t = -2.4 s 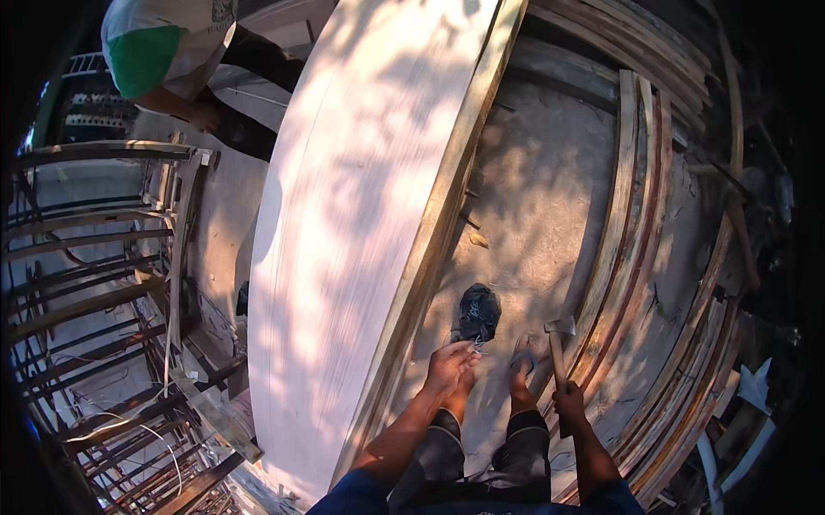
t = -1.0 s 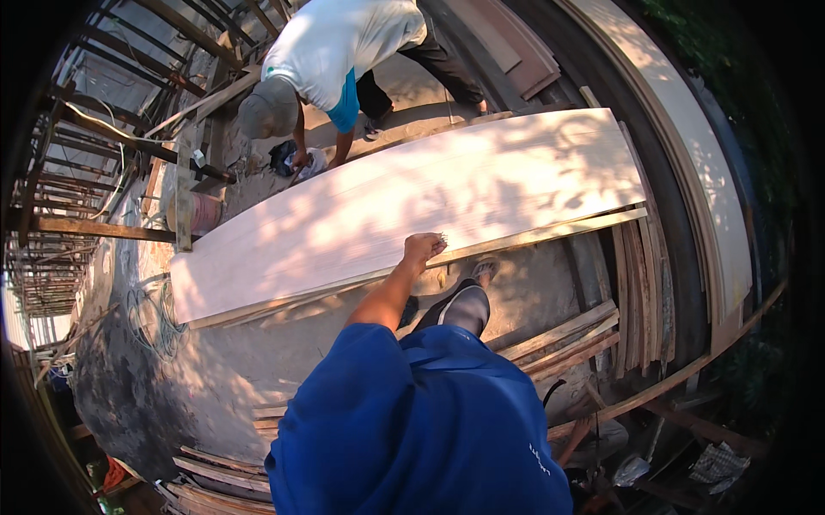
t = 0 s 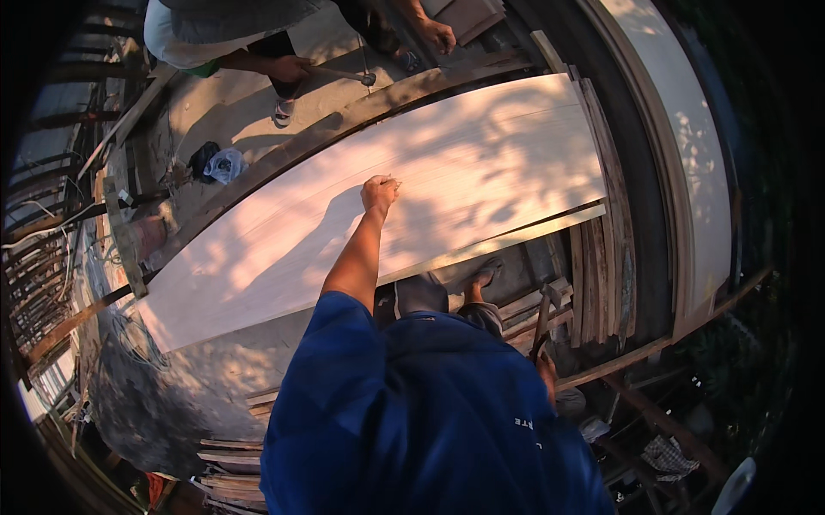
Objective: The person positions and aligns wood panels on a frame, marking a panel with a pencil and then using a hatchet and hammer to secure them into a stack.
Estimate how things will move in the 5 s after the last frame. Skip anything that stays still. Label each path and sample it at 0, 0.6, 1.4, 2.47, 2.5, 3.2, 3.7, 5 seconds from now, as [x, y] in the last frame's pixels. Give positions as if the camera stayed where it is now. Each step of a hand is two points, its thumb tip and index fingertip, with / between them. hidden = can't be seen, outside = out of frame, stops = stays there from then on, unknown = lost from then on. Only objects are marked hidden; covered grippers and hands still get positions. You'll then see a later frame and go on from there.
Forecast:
hatchet with wooden handle: [541, 327] [561, 334] [589, 327] [585, 245] [585, 242] [585, 207] [574, 201] [573, 203]
long pale plywood panel: [393, 200] [393, 200] [393, 200] [505, 178] [506, 183] [522, 181] [518, 178] [533, 146]
left hand: [391, 180]/[392, 180] [363, 174]/[362, 172] [421, 245]/[419, 237] [585, 206]/[594, 178] [583, 207]/[592, 178] [581, 206]/[583, 179] [583, 198]/[576, 180] [583, 196]/[581, 182]
right hand: [533, 354]/[531, 357] [550, 364]/[547, 363] [574, 357]/[574, 352] [572, 238]/[566, 242] [572, 235]/[566, 239] [573, 208]/[571, 212] [564, 203]/[559, 204] [563, 204]/[560, 206]

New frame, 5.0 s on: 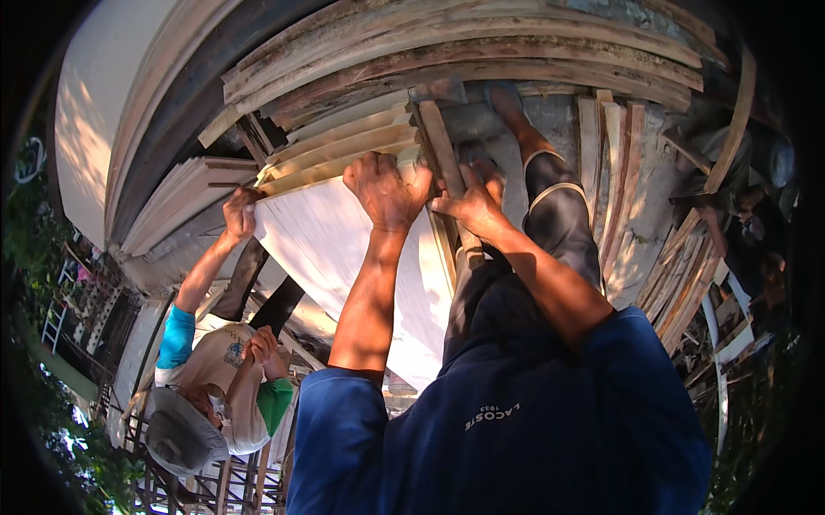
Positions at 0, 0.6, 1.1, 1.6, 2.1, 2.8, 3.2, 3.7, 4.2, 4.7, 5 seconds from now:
hatchet with wooden handle: [440, 148] [471, 140] [457, 137] [474, 133] [500, 180] [473, 199] [455, 205] [525, 195] [480, 210] stops
long pale plywood panel: [348, 270] [354, 277] [370, 276] stops
left hand: [420, 164]/[395, 165] [422, 156]/[395, 155] [399, 156]/[369, 136] [366, 154]/[358, 137] [390, 190]/[387, 180] [408, 178]/[405, 174] [416, 179]/[407, 173] [450, 203]/[396, 183] [449, 206]/[404, 185] stops
right hand: [433, 205]/[442, 176] [480, 192]/[485, 157] [507, 157]/[491, 116] [512, 175]/[505, 135] [527, 240]/[527, 193] [518, 247]/[519, 217] [511, 232]/[505, 208] [517, 228]/[522, 228] [468, 233]/[471, 236] [463, 235]/[466, 236] [473, 238]/[476, 234]

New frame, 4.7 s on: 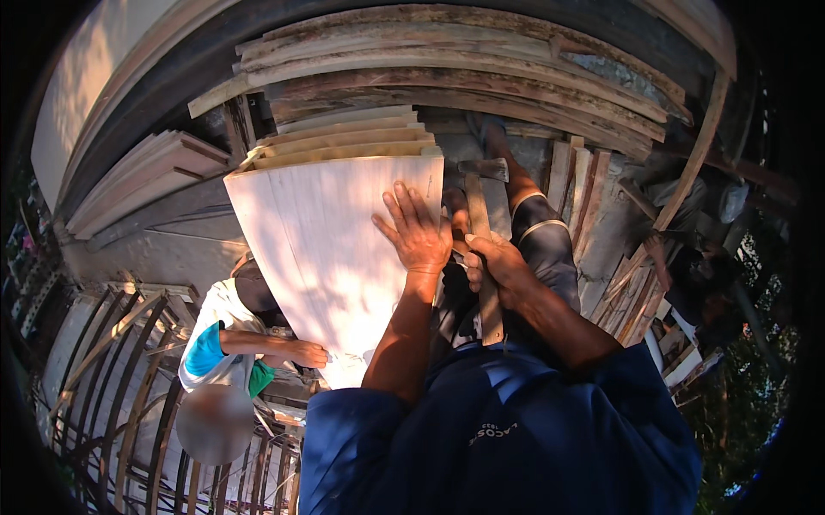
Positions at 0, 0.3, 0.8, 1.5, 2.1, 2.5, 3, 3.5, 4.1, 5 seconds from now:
hatchet with wooden handle: [480, 216] [485, 215] [470, 155] [475, 232] [515, 185] [476, 188] [497, 171] [522, 165] [401, 153] [368, 175]
left hand: [444, 217]/[409, 190] [444, 215]/[410, 190] [437, 210]/[400, 187] [429, 210]/[397, 186] [439, 207]/[388, 189] [448, 207]/[394, 185] unknown
right hand: [468, 238]/[468, 241] [478, 241]/[478, 239] [468, 198]/[469, 192] [460, 260]/[463, 260] [533, 218]/[539, 201] [513, 219]/[518, 202] [522, 205]/[523, 187] [520, 210]/[523, 194] [440, 143]/[401, 127] [408, 160]/[383, 148]

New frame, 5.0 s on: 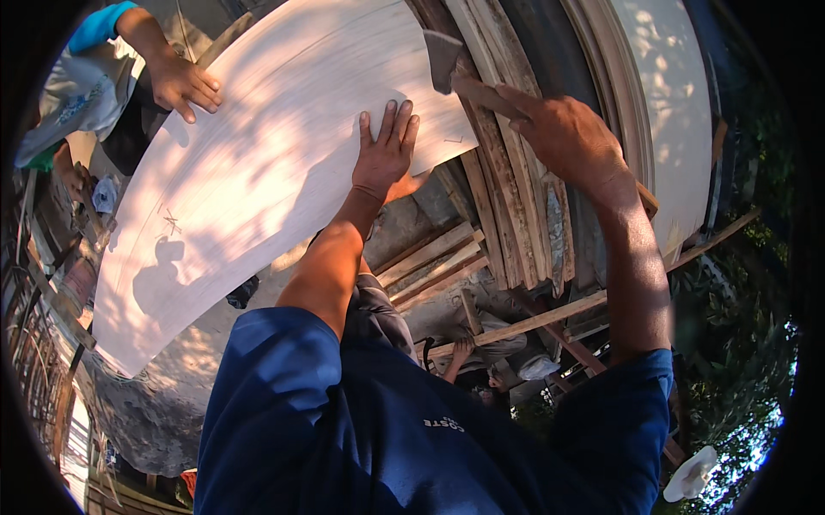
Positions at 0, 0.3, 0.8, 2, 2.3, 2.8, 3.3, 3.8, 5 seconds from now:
hatchet with wooden handle: [483, 94] [497, 67] [497, 180] [513, 212] [499, 191] [454, 187] [471, 173] [451, 172] [423, 279]
left hand: [427, 171]/[414, 118] [426, 172]/[411, 118] [423, 173]/[410, 116] [415, 169]/[405, 113] [412, 169]/[406, 111] [414, 167]/[408, 112] [413, 168]/[407, 111] [411, 167]/[406, 112] [420, 162]/[416, 107]
right hand: [530, 123]/[515, 100] [540, 122]/[533, 83] [486, 214]/[500, 203] [478, 212]/[494, 207] [471, 206]/[489, 203] [451, 209]/[468, 199] [459, 200]/[474, 192] [446, 202]/[462, 197] [413, 282]/[411, 289]

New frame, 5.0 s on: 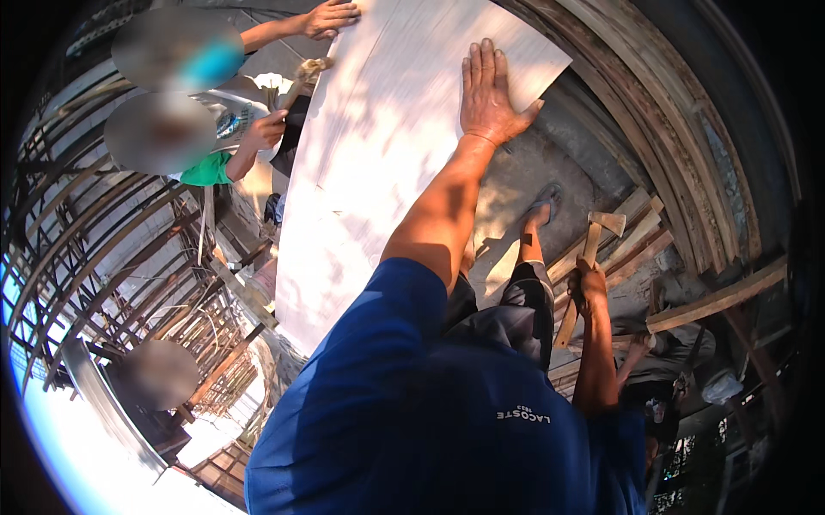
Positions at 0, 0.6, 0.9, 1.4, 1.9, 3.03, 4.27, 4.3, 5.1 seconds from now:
hatchet with wooden handle: [592, 250] [567, 270] [503, 280] [449, 297] [472, 317] [462, 307] [464, 299] [466, 302] [405, 286]
single steel nail: hidden hidden hidden [346, 239] [357, 243] [396, 230] [398, 244] stops
left hand: [538, 105]/[498, 50] [410, 240]/[394, 221] [358, 258]/[349, 246] [347, 242]/[347, 236] [356, 248]/[356, 242] [396, 232]/[399, 224] [390, 268]/[364, 237] stops
right hand: [580, 255]/[580, 263] [557, 278]/[559, 287] [494, 281]/[496, 289] [441, 298]/[440, 304] [461, 314]/[459, 319] [451, 325]/[455, 323] [451, 305]/[457, 304] [455, 305]/[459, 305] [396, 282]/[395, 286]

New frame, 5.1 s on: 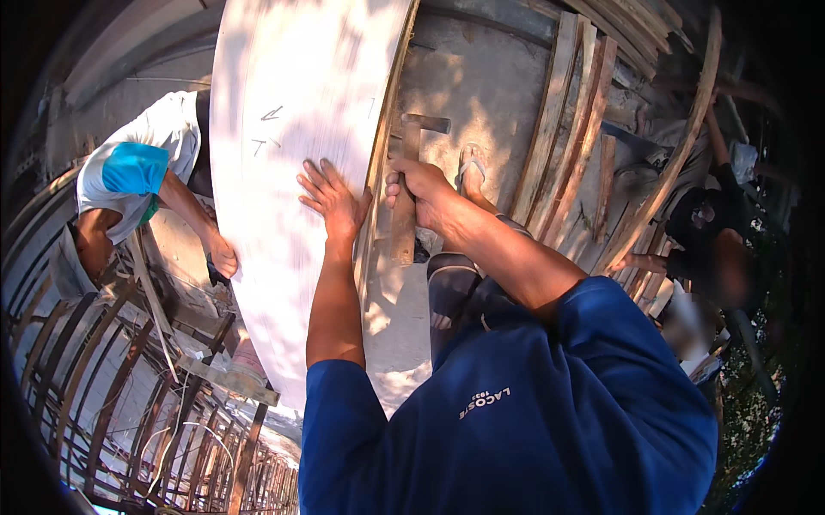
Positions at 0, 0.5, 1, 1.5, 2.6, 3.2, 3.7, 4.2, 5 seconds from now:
hatchet with wooden handle: [409, 161] [480, 169] [461, 147] [422, 113] [417, 100] [408, 108] [424, 107] [439, 86] [325, 199]
left hand: [369, 192]/[322, 163] [373, 196]/[325, 163] [372, 197]/[325, 164] [372, 199]/[325, 162] [376, 194]/[328, 160] [376, 191]/[327, 157] [314, 149]/[293, 149] [317, 135]/[313, 137] [504, 286]/[504, 284]
right hand: [394, 163]/[394, 170] [470, 186]/[472, 192] [475, 179]/[484, 168] [441, 144]/[457, 137] [434, 137]/[449, 131] [436, 140]/[451, 132] [448, 141]/[463, 135] [462, 106]/[479, 98] [340, 196]/[335, 188]

